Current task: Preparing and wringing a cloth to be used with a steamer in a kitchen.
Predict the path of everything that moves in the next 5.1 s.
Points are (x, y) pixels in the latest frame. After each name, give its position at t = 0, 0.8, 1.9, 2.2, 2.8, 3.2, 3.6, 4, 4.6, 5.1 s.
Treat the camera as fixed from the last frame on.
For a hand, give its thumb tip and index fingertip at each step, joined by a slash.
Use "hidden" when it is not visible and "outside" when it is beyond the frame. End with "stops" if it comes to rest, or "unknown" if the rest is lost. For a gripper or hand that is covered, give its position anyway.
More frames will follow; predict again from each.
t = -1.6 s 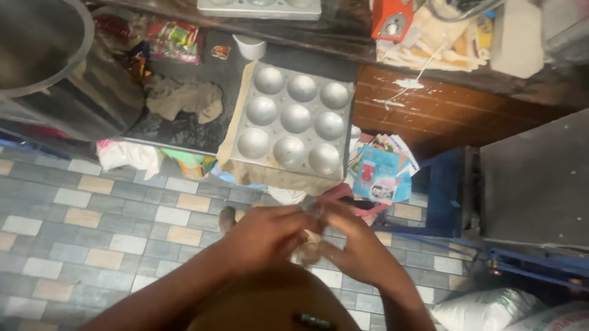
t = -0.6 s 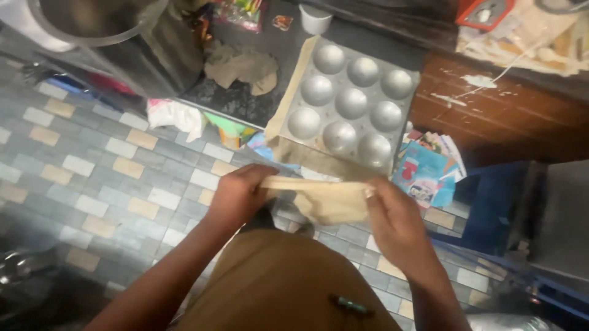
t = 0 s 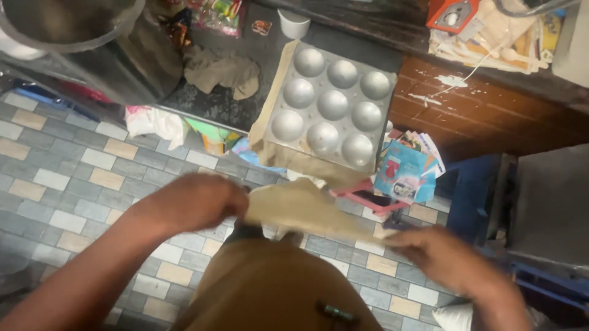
beige steamer cloth: (304, 211) (327, 179) (286, 186) (343, 96) (332, 105) (330, 112) (323, 112) (329, 103) (329, 87) (324, 73)
left hand: (241, 208)/(244, 204) (224, 163)/(232, 157) (211, 137)/(215, 129) (283, 29)/(285, 28) (300, 42)/(298, 41) (299, 43)/(292, 44) (271, 48)/(270, 55) (265, 134)/(261, 127) (259, 137)/(257, 136) (262, 139)/(258, 134)
right hand: (401, 247)/(385, 234) (453, 214)/(455, 217) (485, 257)/(479, 244) (480, 84)/(485, 78) (417, 77)/(415, 80) (401, 70)/(398, 74) (403, 98)/(406, 100) (364, 174)/(373, 171) (363, 171)/(378, 166) (361, 173)/(380, 166)

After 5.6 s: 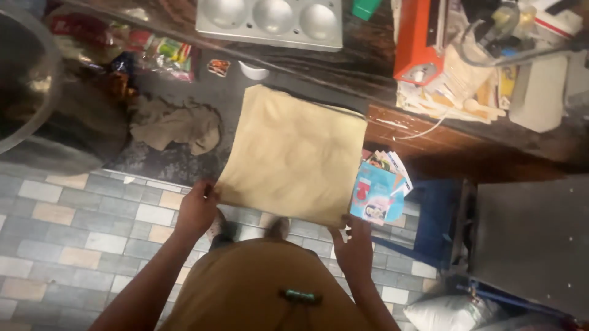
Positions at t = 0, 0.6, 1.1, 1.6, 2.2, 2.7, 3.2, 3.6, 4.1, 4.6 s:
beige steamer cloth: (294, 158) (161, 150) stops
nine-cup metal idli tray: (271, 17) (271, 17) outside outside (300, 165) (243, 166) stops
beige steamer cloth: hidden hidden hidden hidden hidden hidden (47, 89) outside outside outside
left hand: (220, 193)/(214, 189) (214, 171)/(206, 162) (210, 30)/(204, 26) (203, 37)/(206, 33) (232, 206)/(226, 189) (167, 196)/(166, 184) outside outside outside outside
right hand: (332, 228)/(346, 216) (343, 201)/(350, 189) (333, 28)/(349, 41) (352, 54)/(360, 56) (340, 216)/(351, 198) unknown

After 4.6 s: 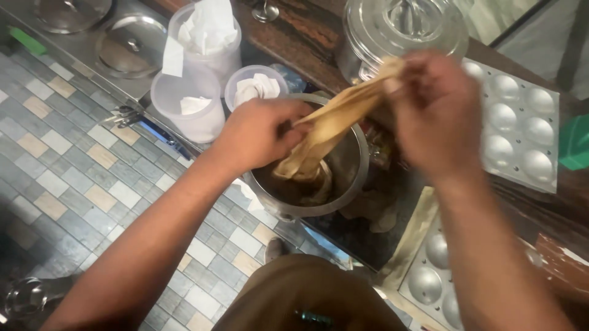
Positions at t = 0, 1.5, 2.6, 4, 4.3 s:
beige steamer cloth: (331, 124) (296, 170) (317, 122) (309, 128) (303, 130)
left hand: (304, 134)/(308, 116) (240, 145)/(243, 133) (292, 137)/(293, 123) (307, 145)/(301, 107) (296, 132)/(299, 125)
right hand: (388, 82)/(390, 74) (275, 171)/(273, 165) (351, 120)/(366, 122) (313, 140)/(306, 102) (304, 155)/(303, 120)

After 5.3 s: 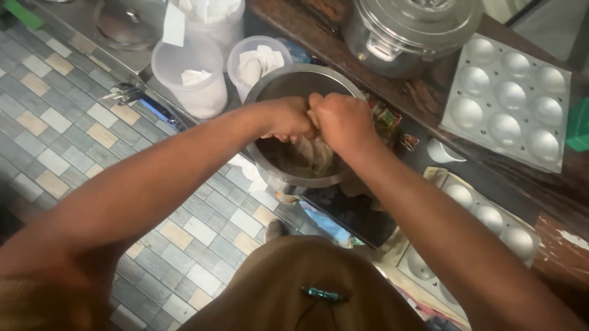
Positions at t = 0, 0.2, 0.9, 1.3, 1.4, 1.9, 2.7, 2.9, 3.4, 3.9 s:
beige steamer cloth: (313, 120) (325, 118) (312, 114) (314, 109) (318, 110) (316, 105) (397, 227) (455, 313) outside outside
left hand: (313, 140)/(306, 129) (312, 131)/(316, 93) (306, 128)/(304, 119) (314, 127)/(315, 122) (319, 125)/(318, 110) (322, 118)/(319, 107) (370, 240)/(396, 197) (437, 314)/(441, 290) outside outside
right hand: (319, 117)/(321, 112) (319, 135)/(327, 120) (320, 112)/(322, 109) (322, 101)/(326, 101) (324, 110)/(327, 106) (327, 99)/(330, 100) (414, 257)/(426, 205) (487, 314)/(473, 298) outside outside

